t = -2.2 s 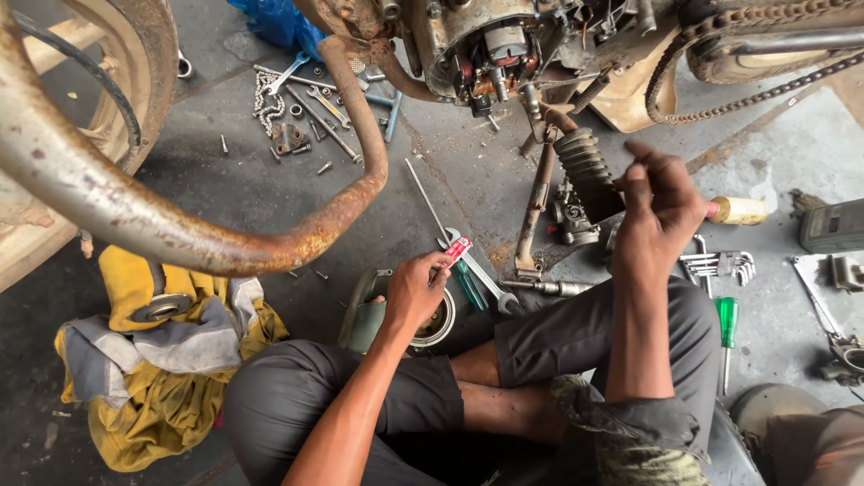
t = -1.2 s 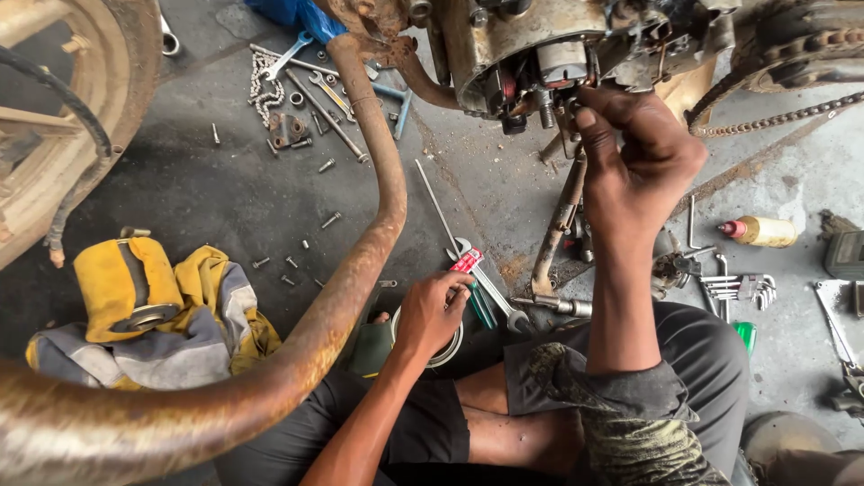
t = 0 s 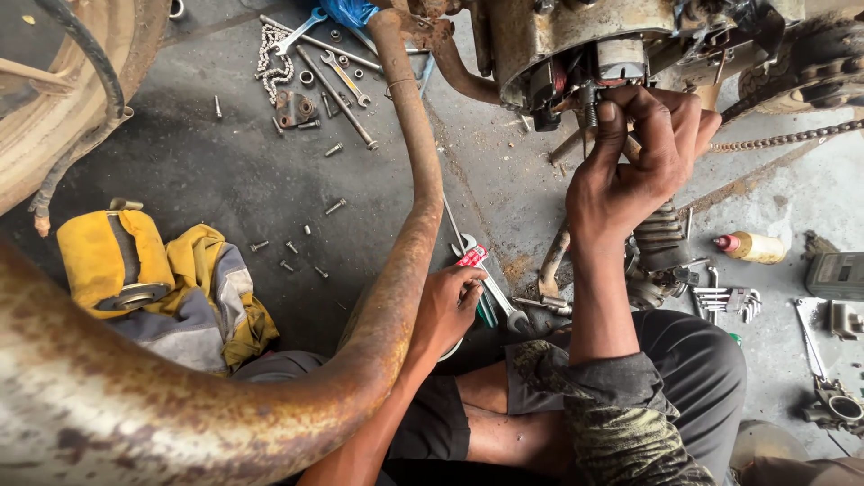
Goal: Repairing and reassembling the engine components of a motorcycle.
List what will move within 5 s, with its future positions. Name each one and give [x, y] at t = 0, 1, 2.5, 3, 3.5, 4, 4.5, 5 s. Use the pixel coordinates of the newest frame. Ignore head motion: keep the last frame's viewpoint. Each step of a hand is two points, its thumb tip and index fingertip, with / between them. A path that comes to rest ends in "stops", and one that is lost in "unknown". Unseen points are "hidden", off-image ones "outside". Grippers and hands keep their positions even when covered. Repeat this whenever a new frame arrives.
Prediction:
left hand: [483, 288]/[485, 276] [478, 289]/[483, 277] [480, 286]/[482, 275] [544, 175]/[562, 140] [571, 118]/[588, 110] [589, 108]/[587, 101] [588, 105]/[572, 102] [584, 105]/[569, 97]
right hand: [609, 98]/[610, 105] [630, 107]/[626, 106] [631, 101]/[634, 105] [620, 102]/[626, 106] [619, 110]/[621, 103] [622, 102]/[631, 112] [616, 116]/[621, 109] [604, 115]/[608, 100]

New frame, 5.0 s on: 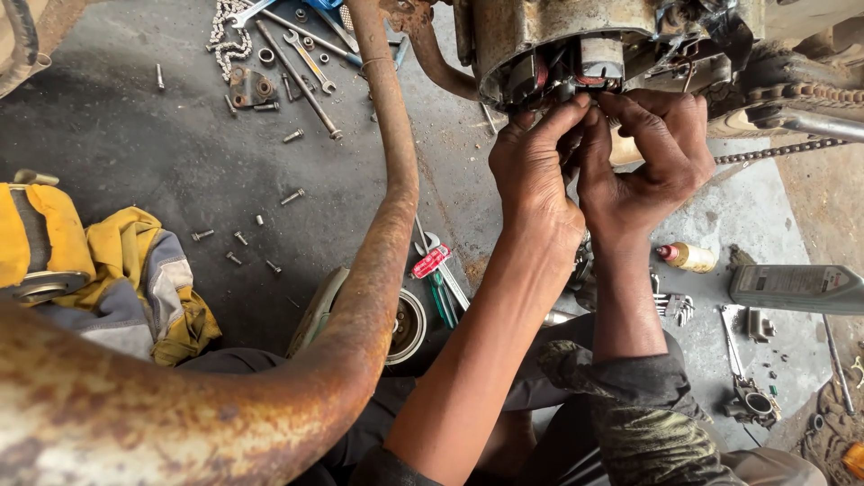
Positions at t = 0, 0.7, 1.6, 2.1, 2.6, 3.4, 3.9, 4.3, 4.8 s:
left hand: [578, 102]/[562, 93] [579, 111]/[561, 93] [493, 187]/[487, 183] [500, 197]/[495, 192] [498, 199]/[493, 192] [489, 191]/[481, 185] stops
right hand: [601, 113]/[606, 97] [600, 98]/[611, 99] [597, 87]/[587, 105] [588, 85]/[579, 110] [592, 92]/[581, 118] [590, 88]/[584, 113] [597, 86]/[597, 96] [586, 94]/[591, 78] [591, 105]/[591, 84]

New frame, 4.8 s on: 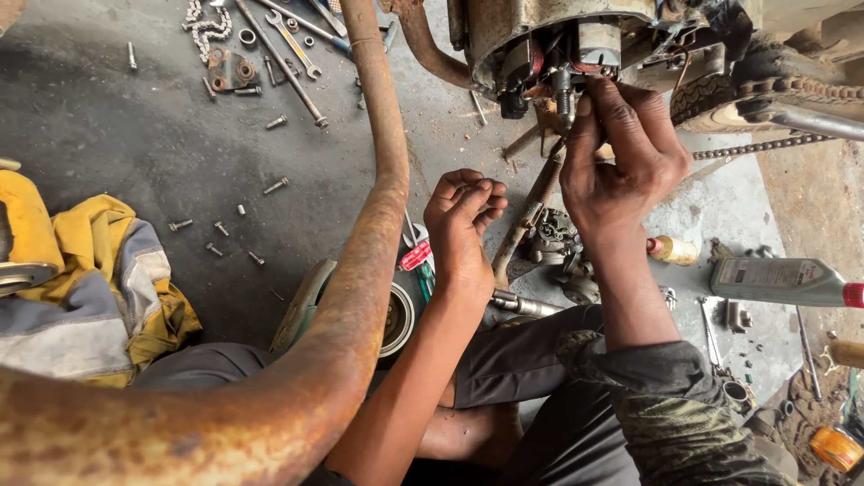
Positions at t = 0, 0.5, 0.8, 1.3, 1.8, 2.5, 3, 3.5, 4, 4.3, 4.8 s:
left hand: [485, 186]/[480, 179] [489, 189]/[484, 182] [484, 188]/[480, 183] [487, 192]/[481, 185] [491, 196]/[486, 189] [482, 192]/[478, 182] [483, 195]/[480, 187] [485, 198]/[482, 190] [488, 191]/[484, 185] [488, 189]/[486, 182] [407, 236]/[404, 232]
right hand: [590, 97]/[591, 74] [583, 92]/[588, 64] [592, 96]/[600, 67] [573, 114]/[578, 65] [578, 118]/[574, 71] [595, 116]/[610, 50] [597, 114]/[606, 48] [581, 119]/[603, 43] [598, 112]/[606, 44] [583, 118]/[609, 26] [583, 127]/[605, 37]

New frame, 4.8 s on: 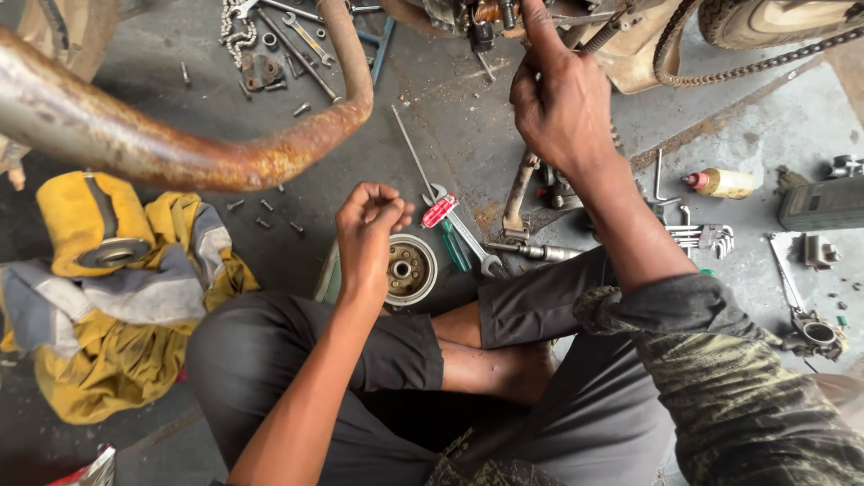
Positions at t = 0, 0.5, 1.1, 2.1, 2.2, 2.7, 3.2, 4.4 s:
right hand: [534, 74]/outside [552, 83]/outside [563, 73]/outside [564, 71]/outside [561, 76]/[536, 6] [565, 74]/[543, 10] [553, 68]/outside [551, 63]/outside

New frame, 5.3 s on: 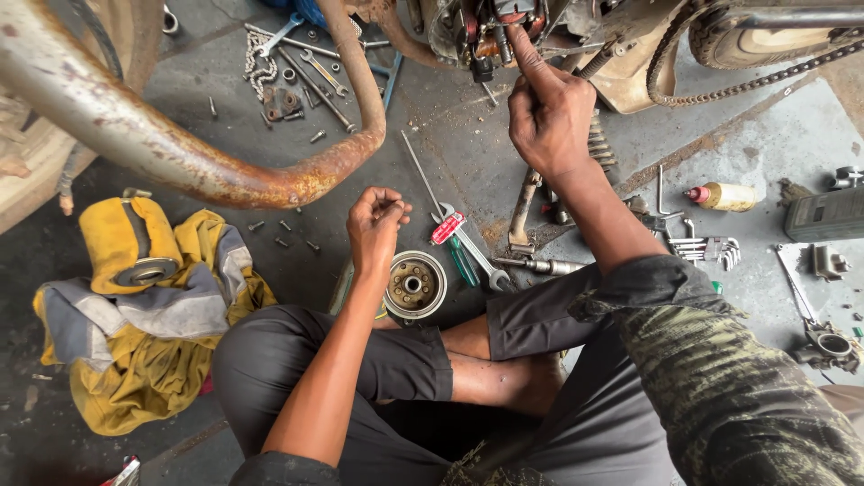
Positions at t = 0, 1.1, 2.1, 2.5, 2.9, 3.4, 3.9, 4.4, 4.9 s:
round metal flywheel rotor: [412, 285] [435, 273] [664, 390] [669, 368] [653, 371] [671, 378] [586, 325] [564, 325] [582, 283]
left hand: [399, 204]/[399, 200] [455, 300]/[439, 233] [635, 430]/[621, 353] [647, 432]/[651, 385] [631, 433]/[633, 393] [642, 449]/[640, 415] [612, 394]/[614, 335] [602, 398]/[572, 328] [582, 299]/[550, 267]
right hand: [529, 84]/[517, 21] [569, 286]/[573, 242] [722, 408]/[609, 283] [720, 349]/[602, 290] [702, 348]/[586, 281] [710, 343]/[599, 300] [629, 298]/[560, 283] [609, 349]/[544, 287] [554, 342]/[659, 246]

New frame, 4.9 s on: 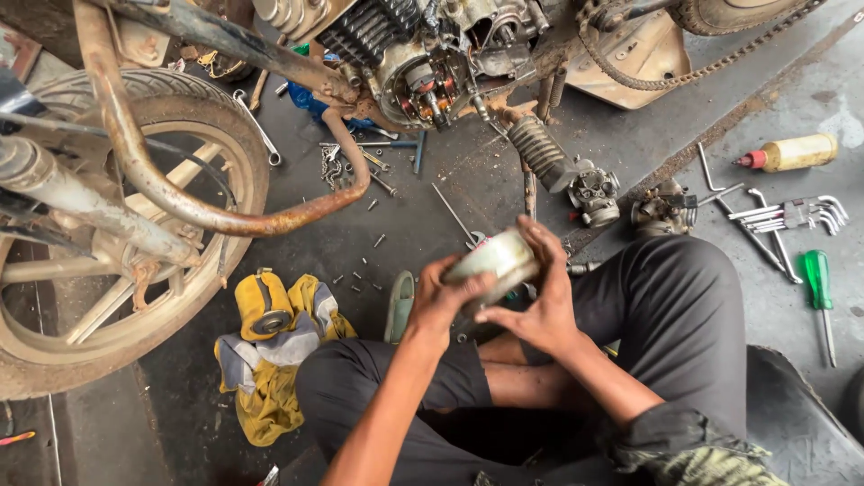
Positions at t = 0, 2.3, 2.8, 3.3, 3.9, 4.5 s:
round metal flywheel rotor: [493, 269] [447, 126] [449, 125] [437, 105] [430, 98] [428, 90]
left hand: [487, 280]/[489, 263] [430, 113]/[402, 76] [431, 122]/[408, 85] [419, 137]/[392, 83] [411, 136]/[384, 84] [413, 133]/[381, 87]

